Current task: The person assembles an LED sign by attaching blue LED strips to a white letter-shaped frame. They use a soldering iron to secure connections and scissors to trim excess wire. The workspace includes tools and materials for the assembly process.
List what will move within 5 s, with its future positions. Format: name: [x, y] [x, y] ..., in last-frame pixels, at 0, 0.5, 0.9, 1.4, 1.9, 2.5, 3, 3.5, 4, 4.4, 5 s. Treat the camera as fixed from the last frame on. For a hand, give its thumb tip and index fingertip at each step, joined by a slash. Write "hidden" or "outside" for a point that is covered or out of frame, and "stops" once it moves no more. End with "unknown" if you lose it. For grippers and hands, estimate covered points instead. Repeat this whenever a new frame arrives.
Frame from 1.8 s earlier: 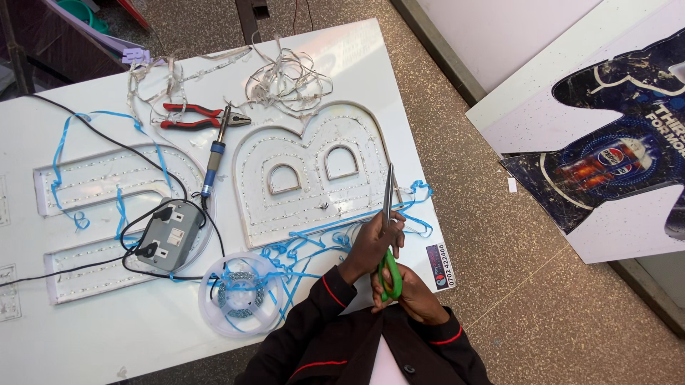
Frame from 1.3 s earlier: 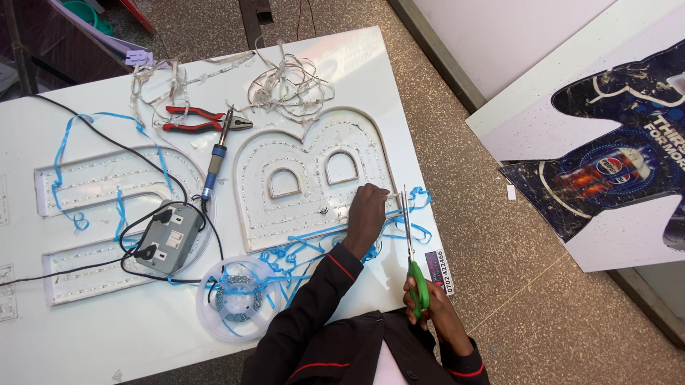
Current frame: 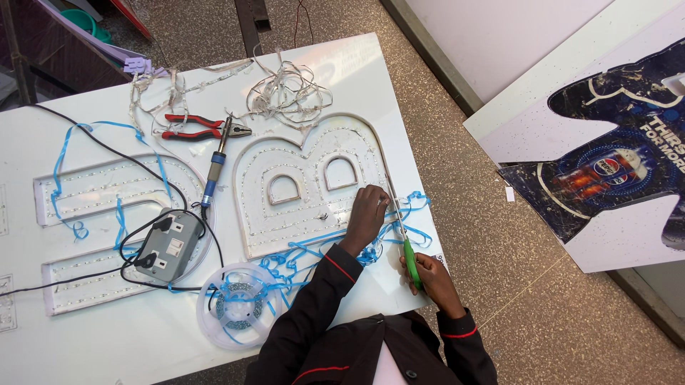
short white LED strip piece: [394, 200] [395, 200] [396, 199] [396, 199] [393, 198] [392, 199] [392, 199] [391, 198] [391, 197] [379, 202] [380, 203]
left hand: [387, 198]/[386, 203] [389, 198]/[388, 203] [389, 198]/[387, 203] [389, 199]/[388, 203] [389, 200]/[387, 203] [387, 199]/[385, 203] [388, 200]/[385, 204] [387, 200]/[385, 205] [384, 196]/[389, 199] [380, 199]/[384, 185] [376, 206]/[378, 199]

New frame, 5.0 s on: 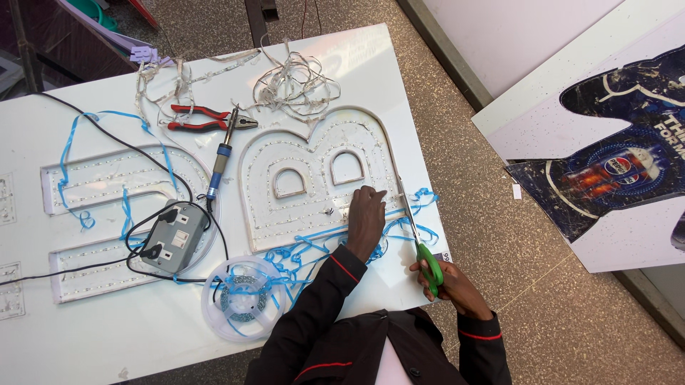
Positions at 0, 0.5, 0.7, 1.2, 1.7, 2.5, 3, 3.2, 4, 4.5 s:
green-handled scissors: [416, 236] [414, 240] [415, 241] [415, 236] [414, 247] [414, 243] [410, 242] [409, 241] [403, 237] [397, 232]
left hand: [382, 202]/[385, 195] [387, 198]/[391, 199] [384, 196]/[388, 200] [384, 191]/[396, 176] [373, 205]/[374, 197] [378, 198]/[383, 197] [377, 195]/[383, 197] [378, 197]/[380, 195] [376, 201]/[379, 187] [378, 203]/[377, 198]
right hand: [421, 260]/[413, 270] [421, 266]/[408, 277] [421, 266]/[408, 277] [420, 262]/[407, 272] [415, 277]/[404, 278] [419, 272]/[406, 277] [410, 271]/[400, 276] [408, 269]/[400, 273] [404, 264]/[399, 271] [398, 258]/[394, 267]

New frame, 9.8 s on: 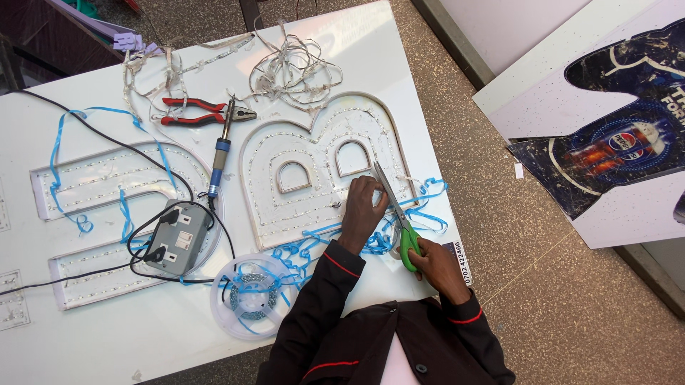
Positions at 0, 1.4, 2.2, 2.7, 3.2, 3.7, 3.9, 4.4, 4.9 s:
green-handled scissors: [402, 216] [408, 214] [343, 242] [422, 217] [431, 216] [431, 201] [419, 198] [395, 206] [393, 206]
short white LED strip piece: [407, 179] [407, 179] [407, 179] [407, 179] [411, 189] [392, 241] [375, 248] [349, 257] [351, 258]
left hand: [385, 192]/[382, 191] [386, 206]/[395, 192] [344, 236]/[358, 235] [433, 214]/[431, 221] [412, 187]/[410, 187] [384, 254]/[390, 248] [369, 264]/[368, 264] [316, 262]/[329, 253] [321, 265]/[338, 258]
right hand: [406, 250]/[411, 261] [407, 253]/[398, 248] [381, 249]/[376, 249] [414, 258]/[406, 242] [428, 247]/[414, 234] [401, 229]/[399, 224] [383, 230]/[386, 223] [359, 241]/[366, 232] [356, 240]/[365, 232]

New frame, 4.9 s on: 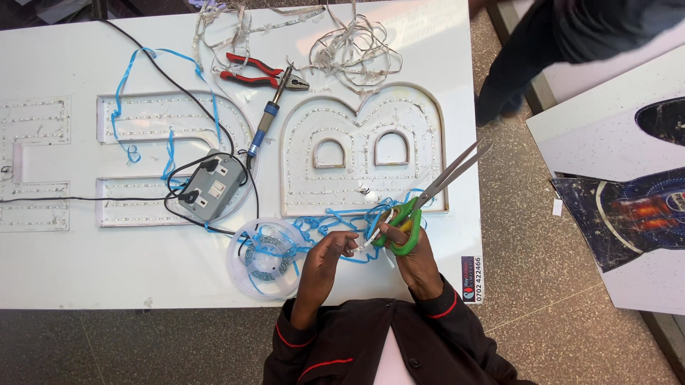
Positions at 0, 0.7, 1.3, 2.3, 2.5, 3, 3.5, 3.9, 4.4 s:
green-handled scissors: [424, 198] [385, 256] [377, 259] [377, 252] stops
short white LED strip piece: [369, 240] [331, 213] [322, 209] [348, 225] stops
left hand: [340, 237]/[357, 236] [318, 220]/[327, 217] [307, 215]/[310, 218] [331, 232]/[329, 232] [331, 233]/[329, 233] [333, 233]/[331, 232] [334, 233]/[331, 231] [335, 233]/[332, 232] [335, 227]/[335, 229]
right hand: [379, 223]/[389, 218] [390, 293]/[395, 296] [389, 297]/[384, 295] [384, 287]/[389, 292] [383, 286]/[388, 293] [383, 287]/[383, 290] stops

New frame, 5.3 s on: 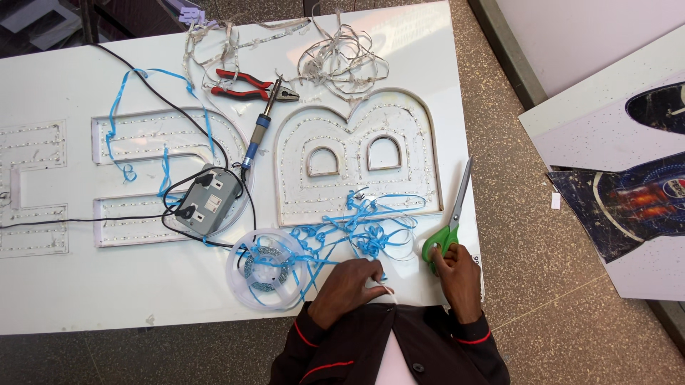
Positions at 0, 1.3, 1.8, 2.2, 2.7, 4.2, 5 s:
short white LED strip piece: [383, 287] [376, 219] [376, 231] [369, 242] [367, 251] [369, 247] [367, 253]
left hand: [392, 294]/[375, 281] [374, 226]/[371, 226] [372, 232]/[375, 219] [380, 237]/[387, 227] [378, 247]/[376, 244] [375, 245]/[380, 242] [379, 249]/[379, 248]
right hand: [433, 249]/[442, 253] [380, 224]/[384, 213] [378, 249]/[367, 251] [391, 239]/[388, 233] [388, 249]/[380, 247] [385, 250]/[382, 246] [383, 252]/[381, 249]

